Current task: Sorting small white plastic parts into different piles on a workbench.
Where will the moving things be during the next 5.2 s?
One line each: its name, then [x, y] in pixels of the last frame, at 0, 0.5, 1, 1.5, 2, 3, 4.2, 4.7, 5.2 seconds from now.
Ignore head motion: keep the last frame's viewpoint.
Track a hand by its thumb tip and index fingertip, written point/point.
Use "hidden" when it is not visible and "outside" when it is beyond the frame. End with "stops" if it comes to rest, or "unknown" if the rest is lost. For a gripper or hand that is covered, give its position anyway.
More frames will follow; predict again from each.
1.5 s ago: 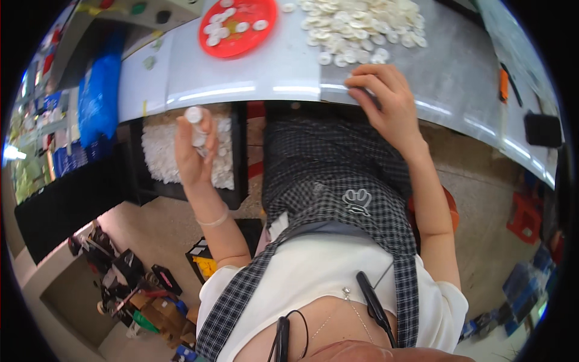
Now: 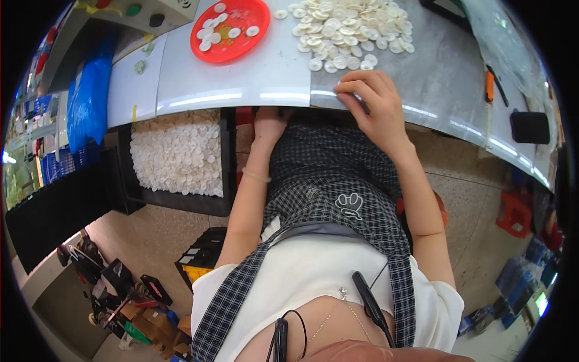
small bunch of white buttons: hidden [319, 141] [334, 137] [338, 129] [311, 117] [317, 131] [311, 137] [318, 133] [328, 145]
round white button: hidden [347, 118] [339, 127] hidden hidden hidden hidden hidden hidden
round white button: [315, 64] [315, 64] [315, 64] [315, 64] [315, 64] [315, 64] [314, 67] [335, 106] [335, 125]
round white button: [331, 66] [331, 66] [331, 66] [331, 66] [329, 70] [323, 116] hidden hidden hidden
round white button: [340, 62] [340, 62] [340, 62] [340, 62] [340, 62] [340, 62] [309, 114] hidden hidden
round white button: [353, 62] [353, 62] [353, 63] [361, 64] [319, 108] hidden hidden hidden hidden
left hand: [288, 109]/[281, 100] [314, 138]/[325, 131] [319, 114]/[355, 126] [336, 115]/[353, 113] [316, 115]/[327, 100] [305, 115]/[332, 118] [284, 105]/[321, 125] [301, 106]/[331, 121] [315, 107]/[346, 134]
right hand: [346, 96]/[346, 90] [351, 119]/[354, 107] [356, 79]/[356, 65] [364, 78]/[364, 73] [342, 92]/[333, 84] [336, 119]/[337, 81] [323, 107]/[313, 86] [344, 113]/[345, 104] [354, 107]/[356, 95]

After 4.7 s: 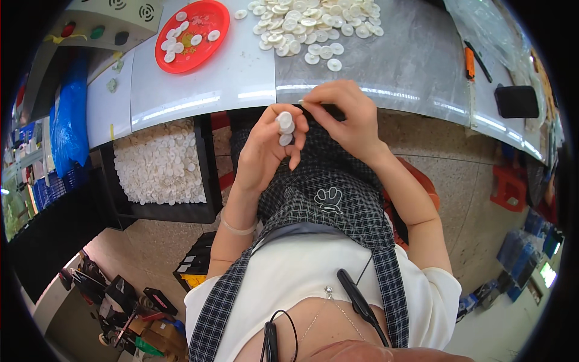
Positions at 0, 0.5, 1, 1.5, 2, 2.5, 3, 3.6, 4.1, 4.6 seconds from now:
small bunch of white buttons: [286, 132] [298, 143] [300, 140] [300, 143] [299, 142] [285, 131] [297, 142] [298, 138] [179, 67] [298, 133]
round white button: [301, 101] [302, 121] hidden hidden hidden hidden hidden hidden hidden hidden
round white button: [334, 64] [334, 64] [324, 102] [305, 119] hidden hidden hidden hidden hidden hidden
round white button: [326, 52] [326, 52] [326, 52] [326, 53] [317, 103] [303, 118] hidden hidden hidden hidden
round white button: [311, 58] [311, 58] [311, 58] [311, 58] [311, 58] [305, 63] [333, 96] [309, 115] [180, 35] hidden
round white button: [314, 49] [314, 49] [314, 49] [314, 49] [314, 49] [314, 49] [314, 49] [325, 76] [332, 95] [316, 113]
left hand: [264, 107]/[298, 118] [280, 106]/[316, 129] [287, 109]/[317, 126] [284, 106]/[322, 129] [299, 113]/[324, 115] [310, 130]/[310, 110] [299, 120]/[314, 116] [287, 106]/[324, 112] [170, 42]/[185, 34] [296, 99]/[324, 107]
right hand: [312, 108]/[311, 98] [320, 100]/[321, 88] [333, 111]/[331, 101] [330, 69]/[330, 57] [325, 109]/[326, 103] [315, 93]/[308, 77] [338, 104]/[337, 91] [328, 106]/[320, 92] [337, 101]/[334, 94] [324, 107]/[321, 95]

